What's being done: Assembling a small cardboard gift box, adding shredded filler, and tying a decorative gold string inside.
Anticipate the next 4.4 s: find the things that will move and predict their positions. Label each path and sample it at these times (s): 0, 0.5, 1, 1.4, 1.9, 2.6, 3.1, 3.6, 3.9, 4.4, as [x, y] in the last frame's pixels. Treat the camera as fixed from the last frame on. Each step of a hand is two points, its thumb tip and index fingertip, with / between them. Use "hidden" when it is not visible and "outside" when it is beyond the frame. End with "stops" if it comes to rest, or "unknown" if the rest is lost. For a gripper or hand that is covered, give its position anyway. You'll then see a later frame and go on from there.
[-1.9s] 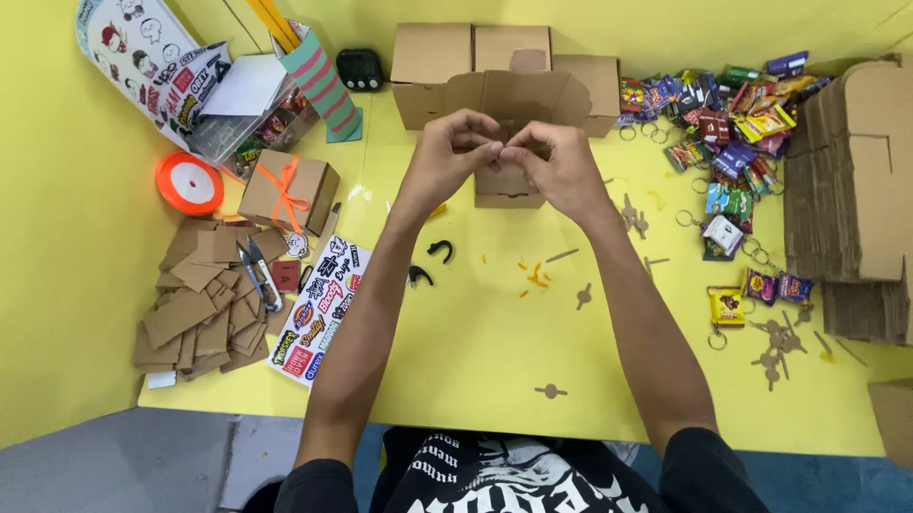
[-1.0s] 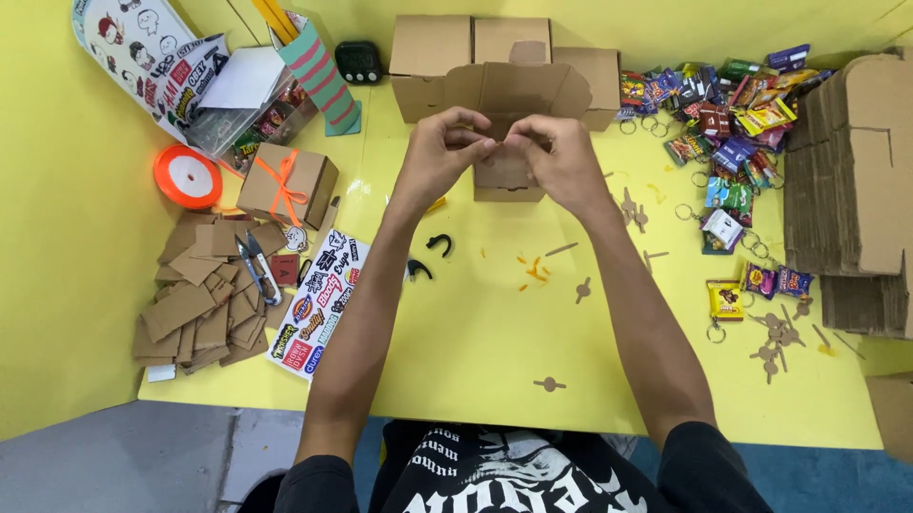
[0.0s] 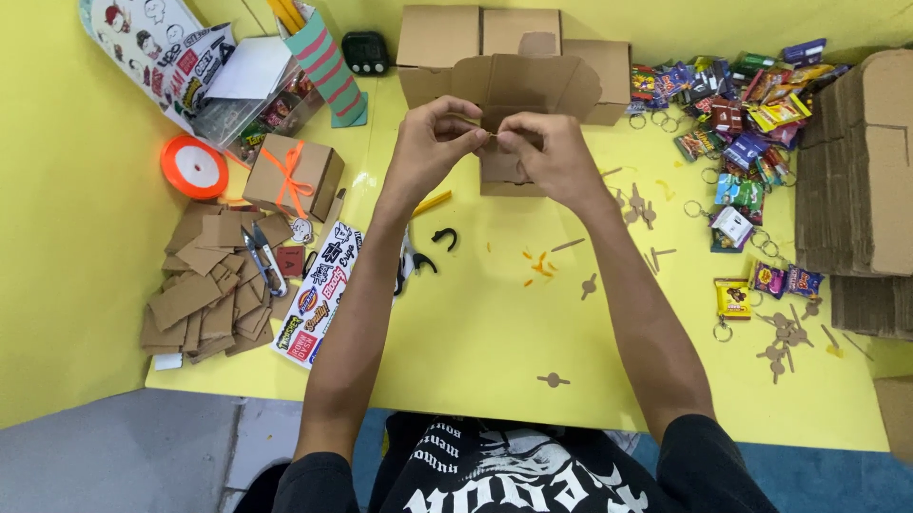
small gold ribbon snippet: [492, 134] [531, 120] [527, 138] hidden hidden hidden hidden hidden hidden hidden
small gold ribbon snippet: [488, 247] [488, 247] [488, 247] [488, 247] [501, 218] [528, 129] [521, 101] [530, 101] [521, 110] [510, 100]
left hand: [488, 135]/[481, 120] [462, 129]/[458, 117] [508, 114]/[513, 123] [493, 118]/[494, 125] [472, 128]/[478, 127] [523, 134]/[529, 128] [507, 95]/[519, 99] [522, 103]/[531, 108] [509, 100]/[520, 111] [495, 91]/[503, 97]
right hand: [497, 135]/[500, 148] [549, 105]/[542, 115] [555, 148]/[562, 150] [505, 239]/[493, 238] [505, 226]/[500, 226] [535, 135]/[533, 129] [532, 102]/[528, 101] [536, 100]/[530, 106] [529, 110]/[521, 120] [524, 108]/[522, 99]

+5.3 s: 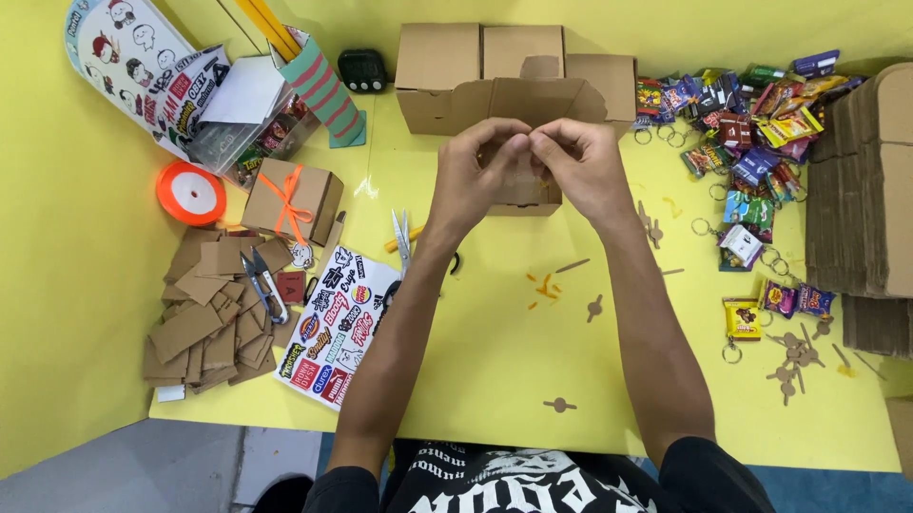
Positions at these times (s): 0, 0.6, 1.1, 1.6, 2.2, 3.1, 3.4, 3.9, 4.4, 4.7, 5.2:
small gold ribbon snippet: [531, 134] [531, 137] [529, 139] [518, 133] [525, 139] [517, 135] [545, 145] [524, 134] [518, 158] [515, 157] [507, 159]
left hand: [523, 136]/[532, 132] [499, 127]/[508, 152] [525, 138]/[532, 134] [510, 127]/[512, 138] [519, 135]/[525, 138] [503, 135]/[506, 147] [488, 142]/[497, 141] [494, 146]/[496, 165] [519, 152]/[519, 174] [504, 150]/[492, 180] [501, 155]/[507, 163]
right hand: [532, 134]/[524, 142] [545, 133]/[538, 157] [532, 133]/[521, 154] [524, 142]/[520, 152] [528, 133]/[521, 143] [553, 130]/[551, 152] [554, 122]/[555, 145] [562, 112]/[557, 130] [512, 164]/[510, 163] [521, 156]/[521, 163] [509, 169]/[501, 148]

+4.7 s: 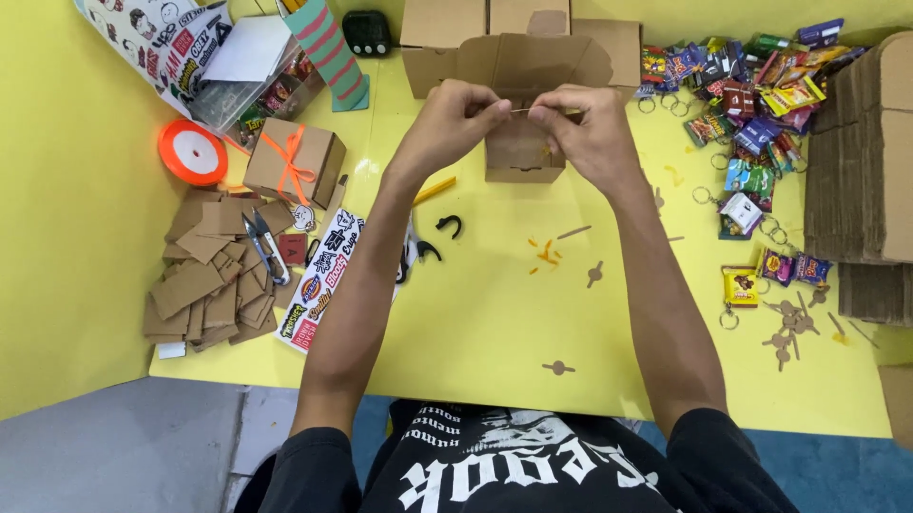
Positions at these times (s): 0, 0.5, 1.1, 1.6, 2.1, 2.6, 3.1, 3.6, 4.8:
left hand: [509, 103]/[497, 134] [506, 111]/[512, 121] [503, 106]/[495, 133] [524, 102]/[516, 137] [512, 104]/[507, 134] [507, 108]/[509, 122] [517, 112]/[521, 122] [504, 103]/[499, 131] [496, 96]/[494, 119]
right hand: [526, 110]/[526, 118] [514, 123]/[507, 102] [536, 110]/[530, 110] [522, 109]/[524, 119] [526, 128]/[531, 61] [533, 102]/[529, 115] [519, 111]/[515, 109] [537, 106]/[539, 87] [536, 96]/[536, 107]

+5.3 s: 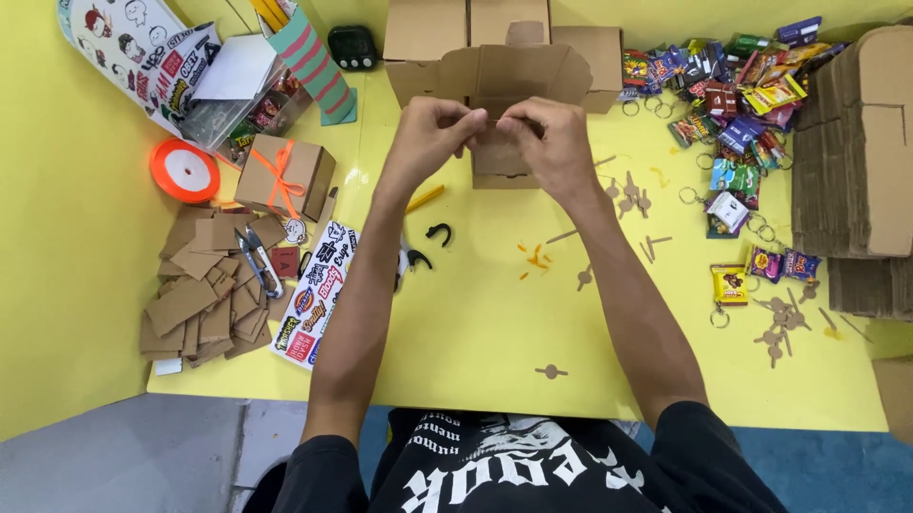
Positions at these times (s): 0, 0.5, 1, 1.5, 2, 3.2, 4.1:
small gold ribbon snippet: [492, 121] [518, 124] [524, 135] hidden hidden hidden hidden
small gold ribbon snippet: [522, 247] [522, 247] [522, 247] [520, 244] [519, 196] [512, 88] [517, 92]
left hand: [486, 113]/[485, 138] [434, 107]/[438, 116] [489, 140]/[515, 125] [506, 113]/[524, 99] [519, 110]/[539, 103] [511, 93]/[515, 84] [519, 96]/[523, 89]
right hand: [492, 120]/[499, 127] [523, 124]/[518, 125] [533, 136]/[537, 133] [520, 242]/[525, 241] [524, 207]/[514, 203] [518, 87]/[514, 93] [529, 86]/[519, 96]

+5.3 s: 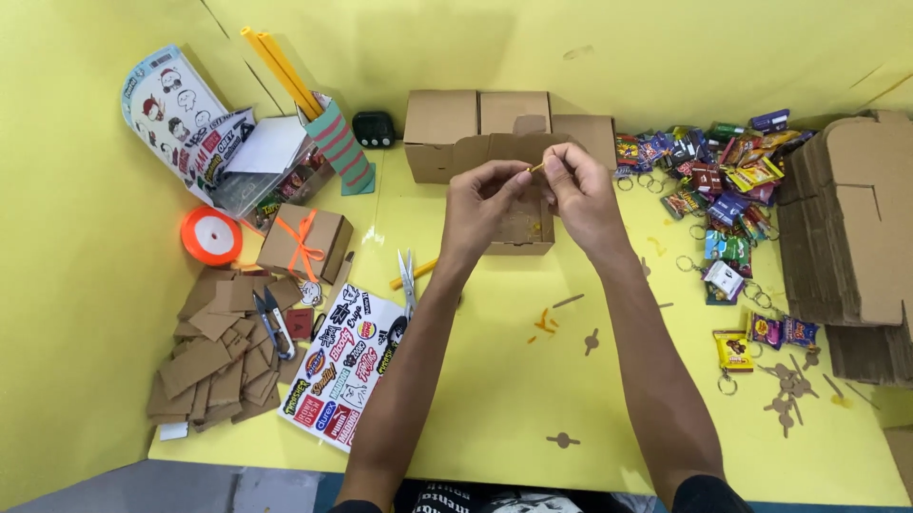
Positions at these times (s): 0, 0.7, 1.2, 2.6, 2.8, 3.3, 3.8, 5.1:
small gold ribbon snippet: [536, 167] [522, 162] [515, 182] [511, 172] [500, 191] [517, 197] [512, 193] [516, 185]
left hand: [529, 175]/[531, 167] [521, 160]/[524, 151] [497, 163]/[502, 143] [491, 181]/[499, 192] [486, 195]/[493, 205] [517, 201]/[522, 207] [499, 193]/[506, 200] [512, 180]/[516, 202]
right hand: [551, 155]/[538, 171] [531, 165]/[520, 155] [524, 173]/[522, 174] [537, 160]/[533, 162] [536, 182]/[523, 176] [520, 201]/[516, 193] [532, 199]/[520, 194] [527, 175]/[521, 189]

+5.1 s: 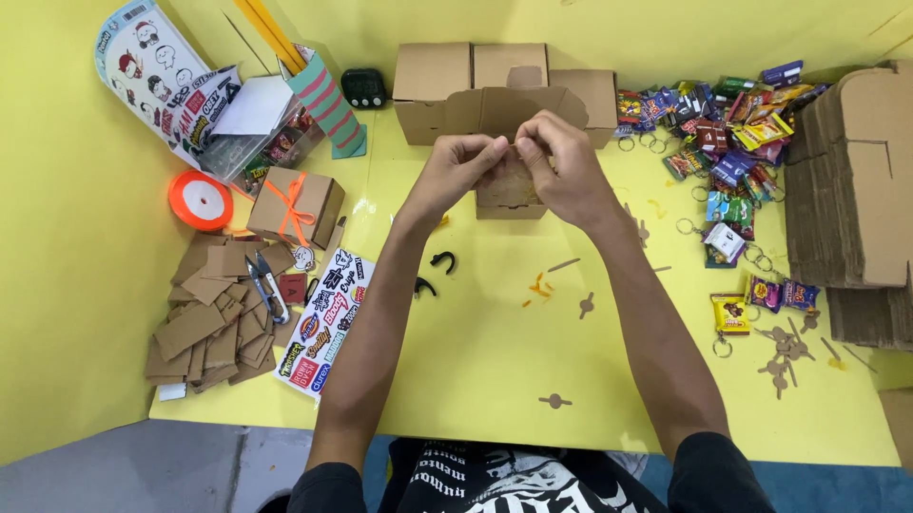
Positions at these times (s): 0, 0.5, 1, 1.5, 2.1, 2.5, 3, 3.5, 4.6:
small gold ribbon snippet: [511, 144] [499, 152] [496, 158] [495, 157] [496, 158] [515, 146] [505, 160] [496, 160] [514, 152]
left hand: [507, 138]/[512, 162] [485, 156]/[490, 153] [495, 156]/[501, 155] [477, 159]/[485, 158] [494, 161]/[504, 163] [513, 164]/[526, 161] [489, 161]/[497, 168] [496, 162]/[500, 179] [492, 140]/[502, 129]
right hand: [522, 133]/[516, 148] [518, 156]/[509, 157] [494, 166]/[496, 150] [517, 143]/[509, 146] [497, 154]/[493, 161] [524, 135]/[519, 145] [519, 157]/[519, 149] [498, 161]/[491, 156] [524, 132]/[522, 147]

